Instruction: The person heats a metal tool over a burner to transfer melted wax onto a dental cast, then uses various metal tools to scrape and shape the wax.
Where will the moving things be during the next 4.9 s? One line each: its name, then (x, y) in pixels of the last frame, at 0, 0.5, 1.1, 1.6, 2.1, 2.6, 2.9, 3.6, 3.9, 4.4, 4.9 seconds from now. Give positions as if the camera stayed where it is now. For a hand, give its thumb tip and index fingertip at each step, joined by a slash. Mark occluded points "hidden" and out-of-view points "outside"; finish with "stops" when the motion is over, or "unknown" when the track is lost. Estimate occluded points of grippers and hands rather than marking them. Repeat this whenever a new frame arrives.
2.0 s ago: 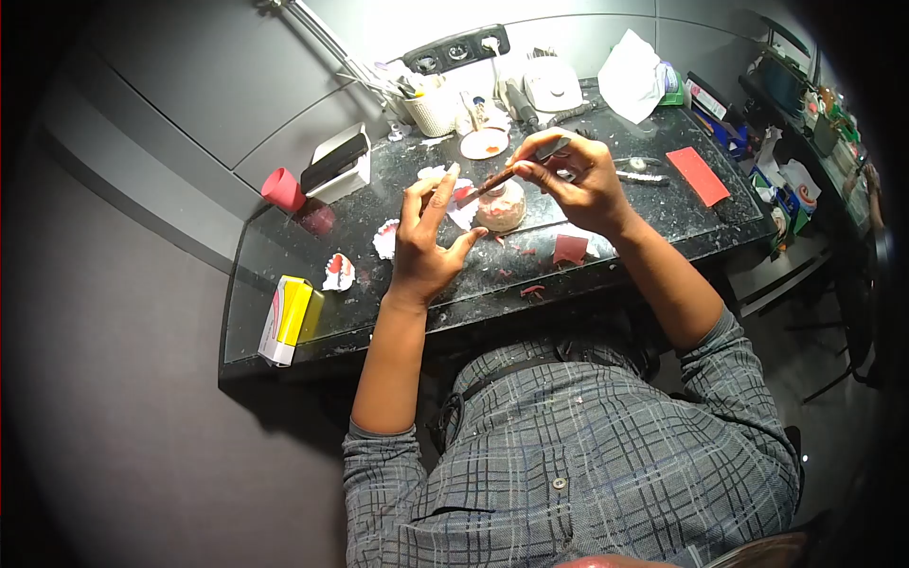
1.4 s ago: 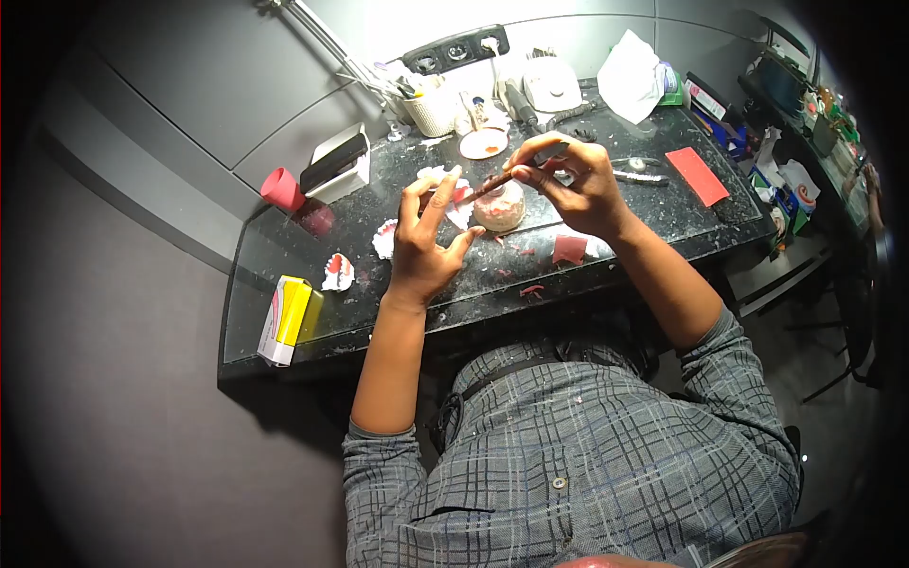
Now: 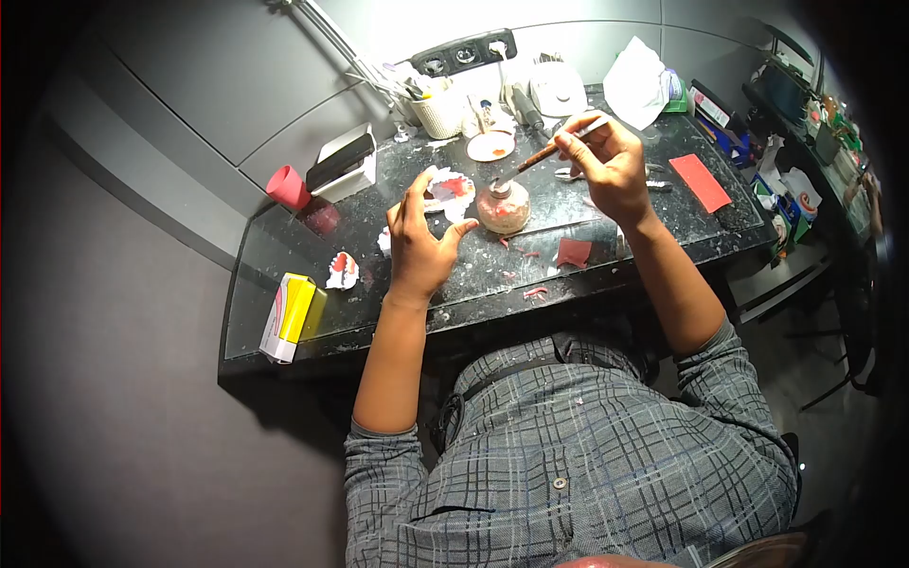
white dental cast with red wax: (452, 193) (422, 190) (440, 193) (459, 197) (450, 194) (456, 196) (455, 196) stops
wooden-handled wax knife: (541, 155) (547, 133) (539, 144) (515, 166) (518, 167) (513, 167) (506, 174) (515, 166) (519, 165) (551, 129) (551, 139)
left hand: (471, 220)/(432, 168) (468, 206)/(401, 184) (461, 208)/(419, 173) (481, 219)/(447, 164) (481, 218)/(431, 167) (483, 222)/(440, 168) (482, 222)/(443, 170) (482, 219)/(436, 168) (480, 217)/(431, 168) (477, 211)/(425, 171) (478, 214)/(433, 177)
right hand: (560, 133)/(562, 130) (565, 120)/(567, 119) (562, 126)/(562, 127) (540, 148)/(539, 140) (543, 148)/(542, 139) (537, 155)/(533, 145) (534, 161)/(530, 152) (538, 153)/(536, 143) (543, 148)/(541, 141) (574, 115)/(576, 113) (574, 117)/(575, 118)

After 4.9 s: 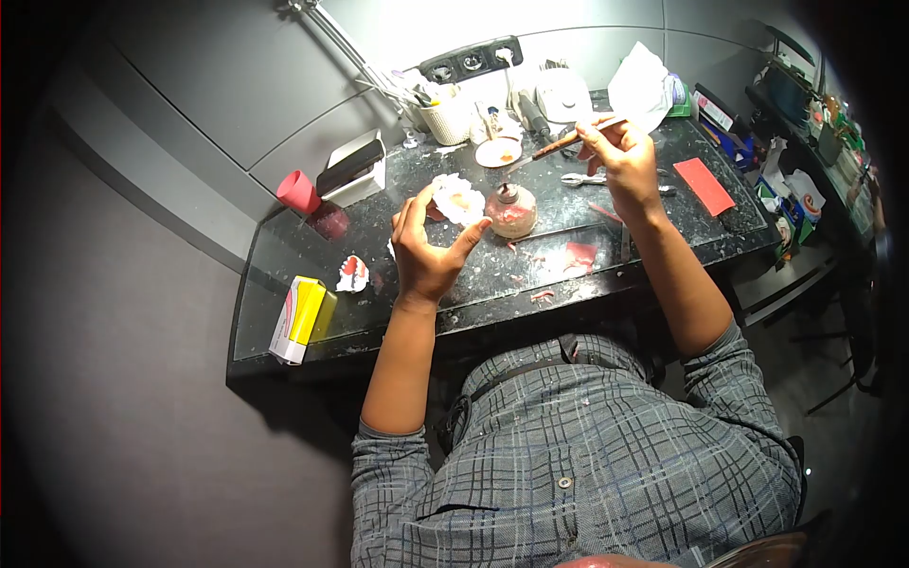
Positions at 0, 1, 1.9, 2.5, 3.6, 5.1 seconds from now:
white dental cast with red wax: (457, 200) (467, 203) (464, 213) (461, 224) (456, 213) (476, 222)
wooden-handled wax knife: (557, 145) (551, 146) (552, 150) (540, 163) (589, 164) hidden
thin metal carving tool: (570, 229) (570, 229) (570, 229) (570, 229) (570, 229) (578, 207)
left hand: (486, 218)/(442, 182) (497, 228)/(452, 182) (480, 219)/(452, 183) (430, 210)/(464, 190) (414, 203)/(452, 187) (465, 238)/(473, 191)
right hand: (579, 123)/(580, 124) (564, 134)/(564, 132) (572, 130)/(572, 129) (564, 137)/(562, 137) (591, 124)/(603, 142) (581, 156)/(572, 167)

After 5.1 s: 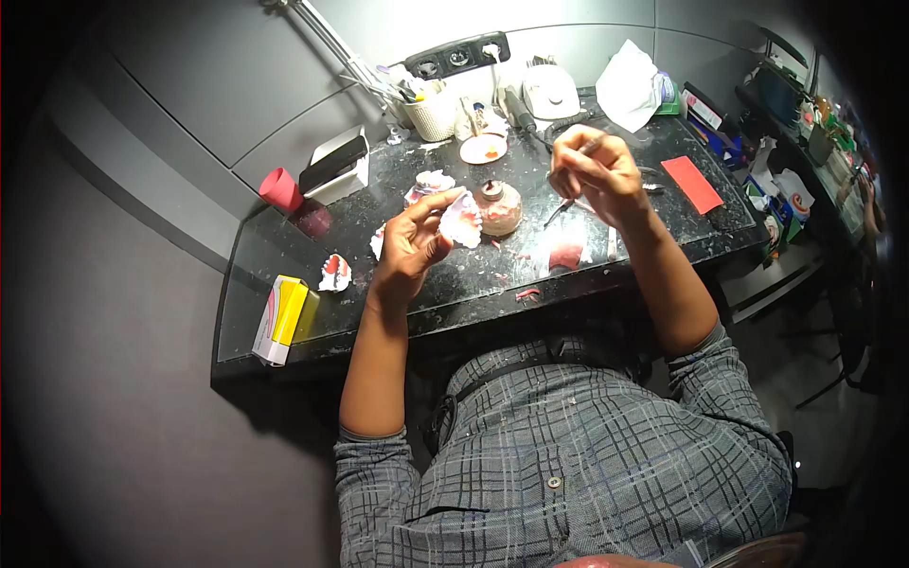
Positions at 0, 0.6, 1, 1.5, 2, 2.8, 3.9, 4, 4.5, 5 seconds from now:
thin metal carving tool: (565, 204) (553, 211) (542, 246) (537, 252) (537, 253) (537, 252) (533, 244) stops
left hand: (448, 236)/(458, 188) (449, 235)/(476, 198) (447, 237)/(473, 200) (446, 234)/(477, 200) (450, 232)/(478, 203) (443, 225)/(467, 196) (442, 210)/(465, 198) (443, 207)/(471, 196) (443, 215)/(477, 208) (450, 216)/(480, 206)
right hand: (569, 153)/(560, 163) (508, 218)/(499, 205) (496, 247)/(482, 233) (498, 247)/(485, 234) (499, 247)/(486, 235) (496, 239)/(494, 230) stops

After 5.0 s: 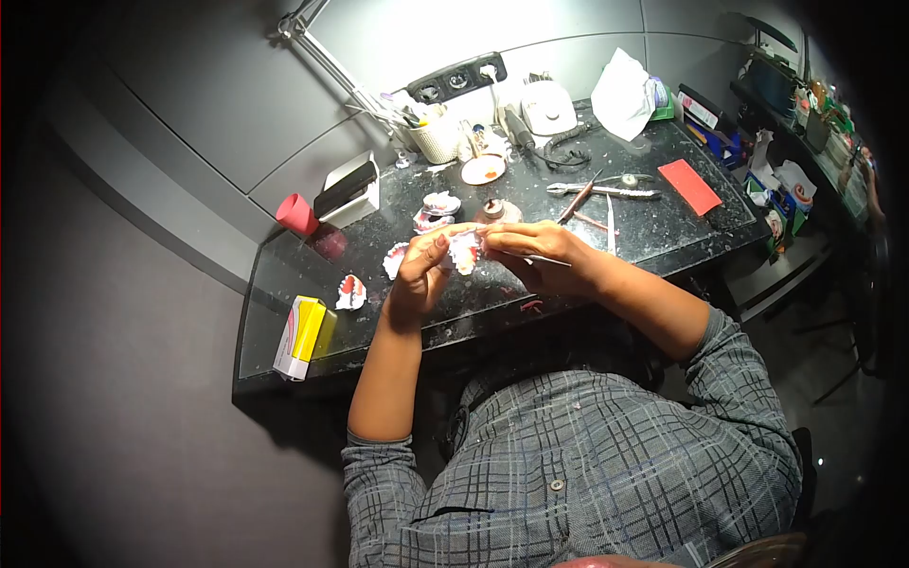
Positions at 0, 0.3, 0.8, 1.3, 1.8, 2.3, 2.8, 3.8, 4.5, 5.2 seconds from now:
white dental cast with red wax: (464, 251) (466, 251) (467, 251) (470, 249) (468, 246) (468, 236) (468, 233) (462, 252) (458, 234) (467, 239)
thin metal carving tool: (528, 256) (535, 257) (528, 263) (527, 268) (527, 267) (530, 263) (535, 264) (534, 263) (565, 206) (544, 267)
left hand: (451, 236)/(480, 224) (445, 231)/(480, 225) (450, 234)/(481, 227) (451, 226)/(484, 223) (446, 224)/(481, 219) (440, 220)/(470, 212) (445, 224)/(467, 211) (437, 226)/(474, 229) (444, 249)/(452, 202) (461, 258)/(462, 205)
right hand: (495, 257)/(490, 244) (495, 256)/(488, 247) (492, 258)/(486, 248) (494, 258)/(489, 249) (499, 256)/(489, 243) (501, 256)/(488, 239) (499, 248)/(492, 240) (494, 263)/(486, 251) (536, 204)/(524, 201) (499, 252)/(485, 241)

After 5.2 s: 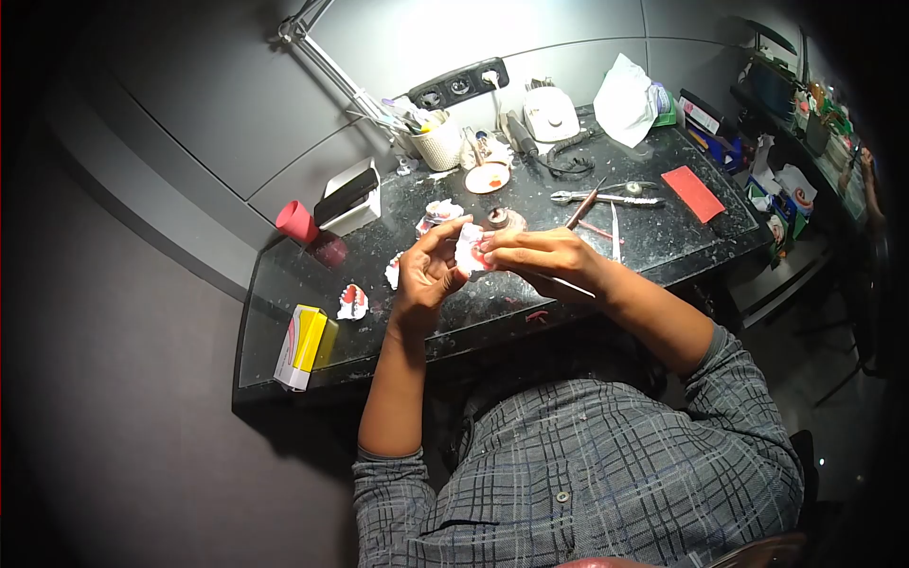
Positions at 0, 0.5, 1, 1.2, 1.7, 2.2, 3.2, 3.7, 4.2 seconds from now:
white dental cast with red wax: (473, 250) (473, 249) (474, 248) (473, 249) (475, 257) (476, 253) (477, 249) (469, 258) (444, 262)
thin metal carving tool: (551, 278) (550, 285) (545, 284) (545, 283) (557, 256) (553, 244) (539, 276) (565, 228) (550, 227)
left hand: (468, 269)/(467, 214) (454, 266)/(466, 218) (454, 255)/(469, 221) (451, 248)/(468, 221) (455, 248)/(478, 233) (462, 263)/(473, 220) (476, 256)/(469, 217) (452, 242)/(475, 227) (410, 229)/(466, 233)
right hand: (505, 263)/(491, 251) (510, 265)/(497, 253) (509, 265)/(494, 249) (510, 263)/(494, 248) (510, 247)/(505, 234) (514, 245)/(506, 231) (510, 264)/(495, 247) (525, 223)/(519, 212) (525, 230)/(516, 221)

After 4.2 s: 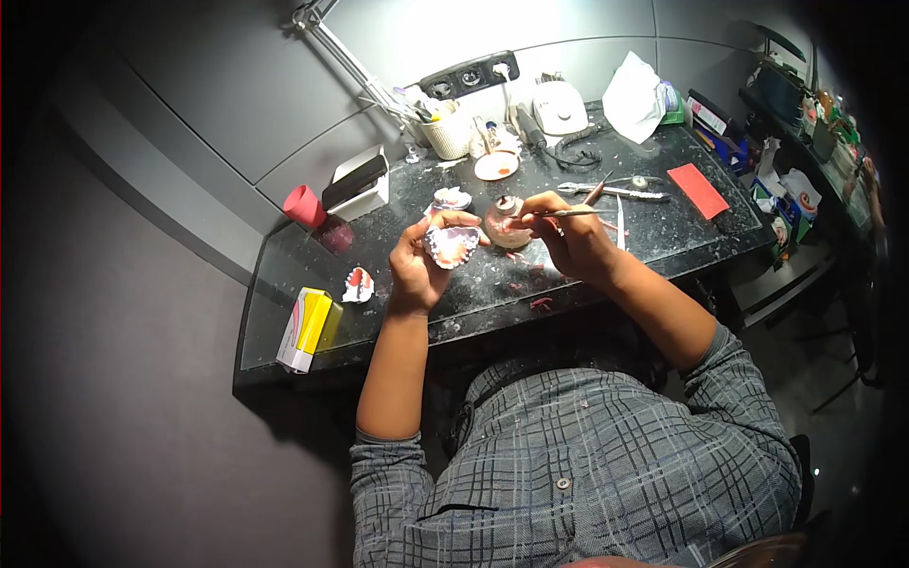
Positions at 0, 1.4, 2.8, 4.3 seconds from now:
white dental cast with red wax: (452, 246) (409, 209) (475, 250) (477, 252)
thin metal carving tool: (557, 214) (550, 230) (557, 261) (552, 262)
left hand: (420, 212)/(474, 218) (446, 213)/(385, 205) (510, 274)/(457, 230) (506, 271)/(461, 228)
right hand: (532, 217)/(523, 207) (517, 232)/(517, 220) (506, 261)/(503, 248) (508, 261)/(501, 248)

